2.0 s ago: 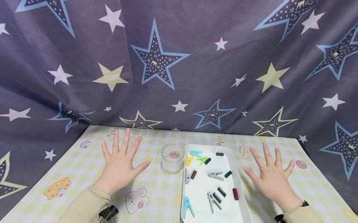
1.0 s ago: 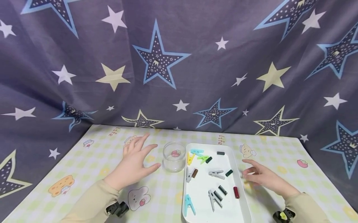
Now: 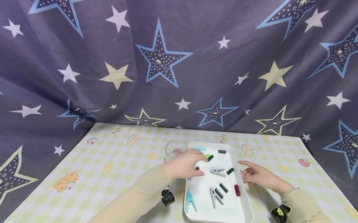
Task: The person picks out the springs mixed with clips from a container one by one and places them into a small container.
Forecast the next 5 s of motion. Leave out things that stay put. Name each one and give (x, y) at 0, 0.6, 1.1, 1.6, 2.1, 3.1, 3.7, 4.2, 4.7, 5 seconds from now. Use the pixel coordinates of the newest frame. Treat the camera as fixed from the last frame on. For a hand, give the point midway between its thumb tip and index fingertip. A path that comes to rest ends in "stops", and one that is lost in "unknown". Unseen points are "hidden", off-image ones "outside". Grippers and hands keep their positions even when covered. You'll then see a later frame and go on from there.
brown spring: (197, 168) hidden hidden hidden hidden hidden (203, 165) (203, 163) (196, 158) (188, 154)
left hand: (201, 167) (200, 171) (193, 171) (192, 170) (193, 169) (195, 170) (194, 165) (194, 163) (189, 159) (182, 154)

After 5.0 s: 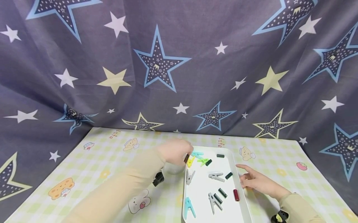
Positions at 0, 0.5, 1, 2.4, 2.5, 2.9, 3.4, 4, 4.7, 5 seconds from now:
brown spring: (186, 159) (174, 150) (173, 151) hidden hidden hidden hidden hidden hidden hidden
left hand: (180, 158) (171, 154) (169, 155) (174, 151) (175, 149) (184, 149) (203, 152) (207, 159) stops

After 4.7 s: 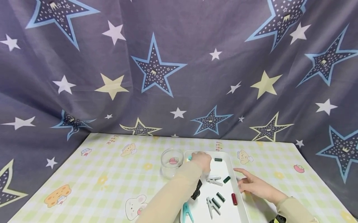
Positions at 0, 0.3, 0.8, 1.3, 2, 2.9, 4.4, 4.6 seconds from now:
left hand: (204, 166) (203, 164) (203, 164) (203, 164) (204, 163) (207, 162) (208, 156) (206, 157)

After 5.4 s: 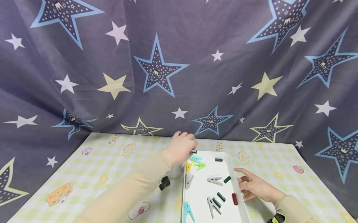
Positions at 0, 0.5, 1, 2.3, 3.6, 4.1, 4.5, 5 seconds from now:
dark green spring: (194, 151) (180, 150) (174, 154) hidden hidden hidden hidden hidden
left hand: (187, 152) (173, 150) (166, 153) (171, 156) (194, 161) (205, 168) (211, 181) (216, 195)

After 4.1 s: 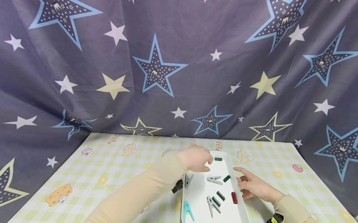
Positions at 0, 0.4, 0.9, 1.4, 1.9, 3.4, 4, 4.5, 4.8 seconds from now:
dark green spring: (216, 201) (216, 201) (216, 201) (216, 201) (219, 204) (219, 203) (220, 199) (219, 196) (219, 194)
left hand: (204, 167) (210, 180) (215, 194) (212, 199) (212, 201) (211, 202) (212, 198) (211, 196) (211, 194)

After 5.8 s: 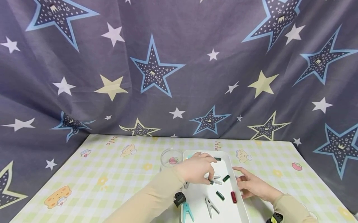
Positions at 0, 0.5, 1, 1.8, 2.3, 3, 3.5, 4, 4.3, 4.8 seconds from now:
dark green spring: (211, 182) (200, 173) (183, 164) (172, 156) (172, 157) (172, 159) hidden hidden hidden hidden
left hand: (203, 182) (193, 173) (176, 164) (167, 158) (166, 159) (167, 161) (168, 160) (169, 158) (172, 157) (180, 160)

